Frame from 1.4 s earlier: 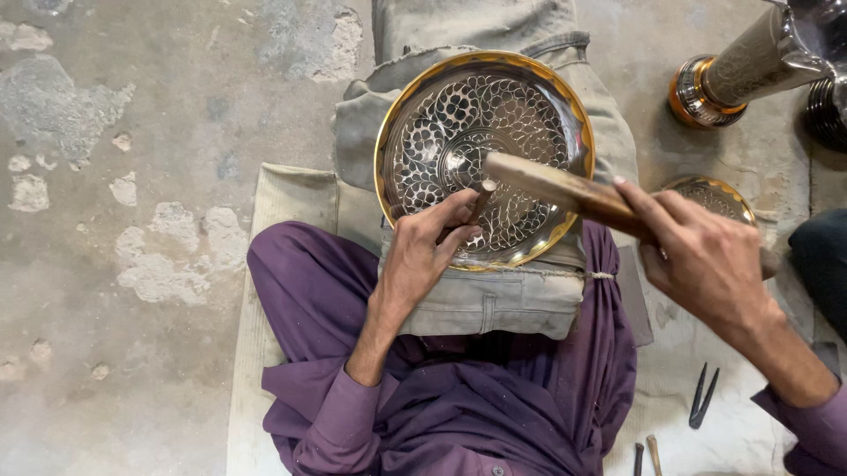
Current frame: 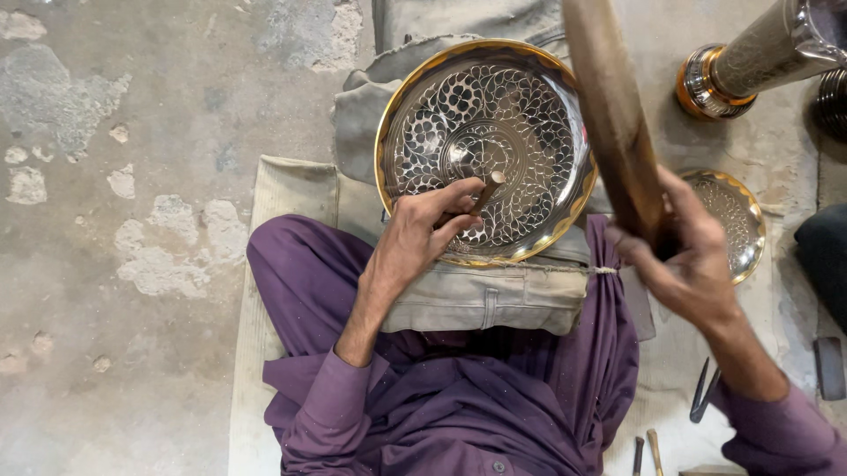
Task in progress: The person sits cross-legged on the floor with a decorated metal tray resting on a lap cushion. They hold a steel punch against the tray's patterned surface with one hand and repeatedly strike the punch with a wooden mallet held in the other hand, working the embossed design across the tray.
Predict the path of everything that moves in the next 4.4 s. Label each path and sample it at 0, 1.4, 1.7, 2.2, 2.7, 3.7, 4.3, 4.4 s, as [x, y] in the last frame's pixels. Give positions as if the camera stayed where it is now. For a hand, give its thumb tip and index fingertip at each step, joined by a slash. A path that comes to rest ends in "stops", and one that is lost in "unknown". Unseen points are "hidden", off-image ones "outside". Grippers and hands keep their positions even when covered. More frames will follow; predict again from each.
wooden mallet stick: [617, 126] [633, 168] [624, 198] [624, 204] [626, 203] [669, 159] [628, 214] [635, 209]
left hand: [475, 218]/[480, 180] [473, 218]/[481, 182] [475, 218]/[483, 180] [476, 218]/[483, 175] [476, 218]/[486, 177] [478, 218]/[489, 177] [475, 217]/[487, 178] [470, 201]/[481, 167]
right hand: [613, 236]/[639, 168] [648, 225]/[663, 153] [652, 226]/[636, 172] [651, 225]/[635, 179] [653, 223]/[633, 171] [645, 222]/[667, 167] [653, 235]/[637, 185] [657, 241]/[648, 188]

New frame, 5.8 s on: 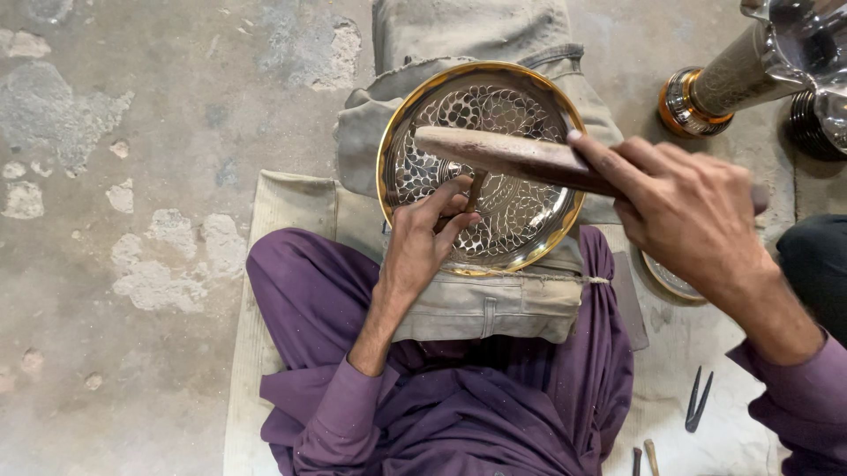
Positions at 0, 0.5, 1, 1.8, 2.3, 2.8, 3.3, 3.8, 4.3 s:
wooden mallet stick: [582, 168] [583, 170] [583, 145] [586, 164] [594, 119] [598, 126] [595, 154] [598, 172] [603, 183]
right hand: [613, 192]/[583, 144] [613, 187]/[580, 146] [632, 190]/[628, 122] [625, 191]/[608, 140] [629, 187]/[639, 110] [625, 191]/[634, 122] [629, 192]/[629, 132] [628, 191]/[606, 151] [640, 200]/[613, 158]

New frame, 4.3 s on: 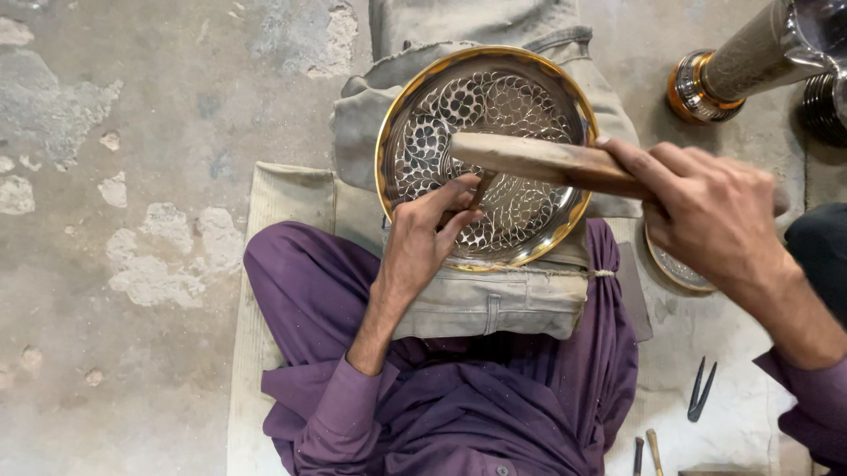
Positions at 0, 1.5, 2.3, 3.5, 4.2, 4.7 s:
wooden mallet stick: [609, 172] [616, 131] [621, 157] [624, 170] stops
right hand: [646, 189]/[619, 146] [650, 174]/[648, 106] [666, 189]/[646, 122] [654, 211]/[634, 153] [664, 206]/[662, 139] [677, 193]/[652, 137]

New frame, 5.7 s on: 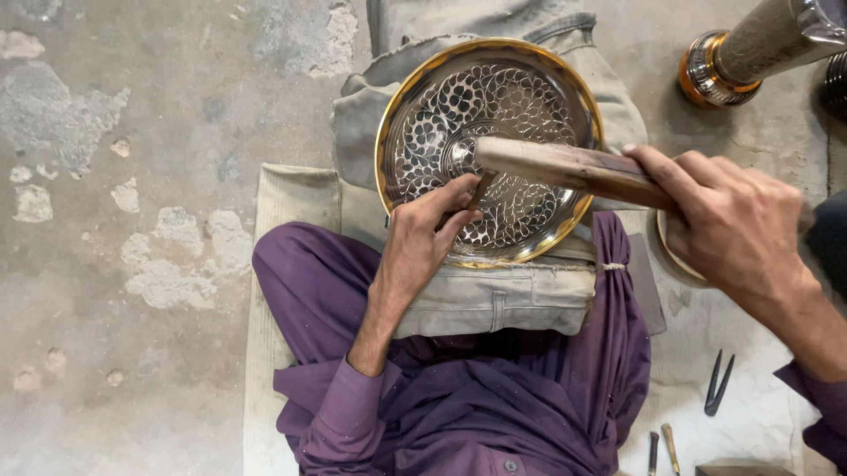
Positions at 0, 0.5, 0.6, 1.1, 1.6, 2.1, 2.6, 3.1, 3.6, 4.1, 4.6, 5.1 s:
wooden mallet stick: [633, 182] [632, 188] [640, 185] [630, 182] [632, 134] [638, 166] [635, 147] [640, 149] [641, 161] [750, 241] [663, 112] [632, 160]
steel punch: [482, 189] [485, 191] [487, 187] [477, 182] [476, 182] [482, 184] [483, 183] [485, 181] [484, 179] [471, 166] [489, 174] [488, 171]
left hand: [475, 215]/[478, 176] [475, 213]/[479, 173] [472, 213]/[480, 174] [473, 208]/[473, 169] [477, 209]/[471, 168] [482, 210]/[482, 170] [485, 214]/[478, 173] [484, 212]/[480, 172] [480, 208]/[478, 166] [478, 197]/[470, 157] [484, 200]/[486, 161] [486, 199]/[483, 157]
right hand: [673, 195]/[640, 152] [676, 202]/[644, 155] [664, 198]/[653, 152] [664, 218]/[650, 157] [674, 189]/[677, 113] [669, 204]/[656, 135] [672, 206]/[681, 126] [674, 188]/[675, 121] [662, 197]/[660, 124] [616, 267]/[652, 244] [639, 220]/[686, 148] [663, 184]/[646, 127]

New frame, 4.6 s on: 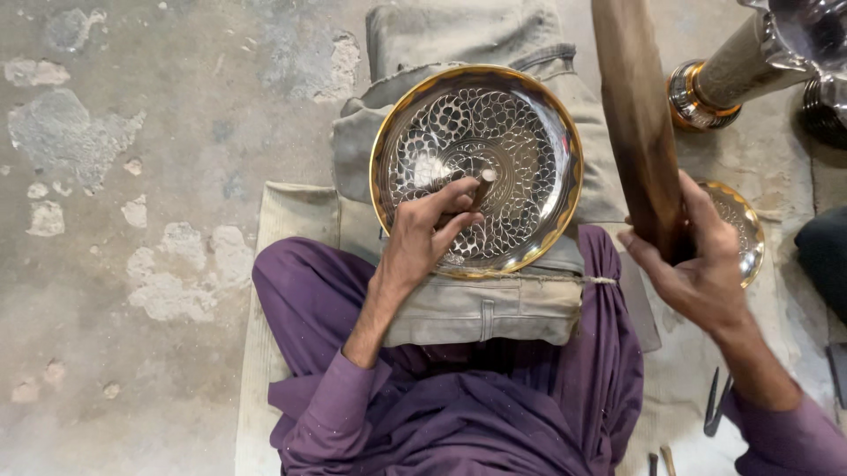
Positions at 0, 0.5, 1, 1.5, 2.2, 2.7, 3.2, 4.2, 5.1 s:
wooden mallet stick: [641, 132] [614, 176] [614, 171] [622, 164] [629, 179] [632, 180] [632, 178] [642, 169] [689, 162]
steel punch: [480, 190] [479, 188] [483, 187] [488, 188] [493, 188] [497, 188] [498, 191] [496, 195] [487, 196]
right hand: [623, 234]/[663, 165] [645, 199]/[625, 145] [641, 196]/[626, 142] [652, 202]/[647, 143] [657, 202]/[644, 148] [663, 207]/[655, 152] [668, 217]/[660, 162] [653, 233]/[648, 180] [587, 275]/[600, 247]

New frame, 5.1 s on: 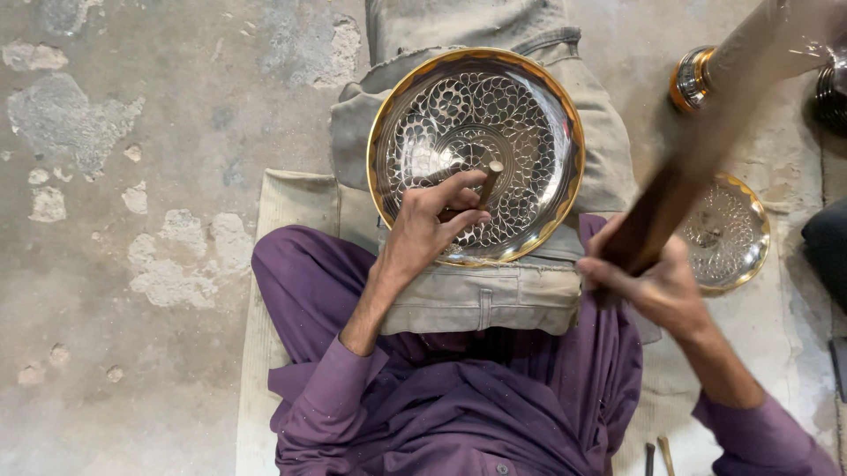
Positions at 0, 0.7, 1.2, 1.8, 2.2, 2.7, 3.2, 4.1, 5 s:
wooden mallet stick: [695, 152] [627, 169] [631, 185] [635, 161] [633, 169] [631, 183] [648, 144] [641, 195] [644, 193]
right hand: [588, 266]/[602, 238] [659, 206]/[651, 136] [664, 208]/[652, 143] [663, 199]/[656, 136] [667, 203]/[658, 138] [661, 212]/[653, 150] [676, 196]/[667, 137] [673, 217]/[645, 165] [678, 217]/[641, 156]

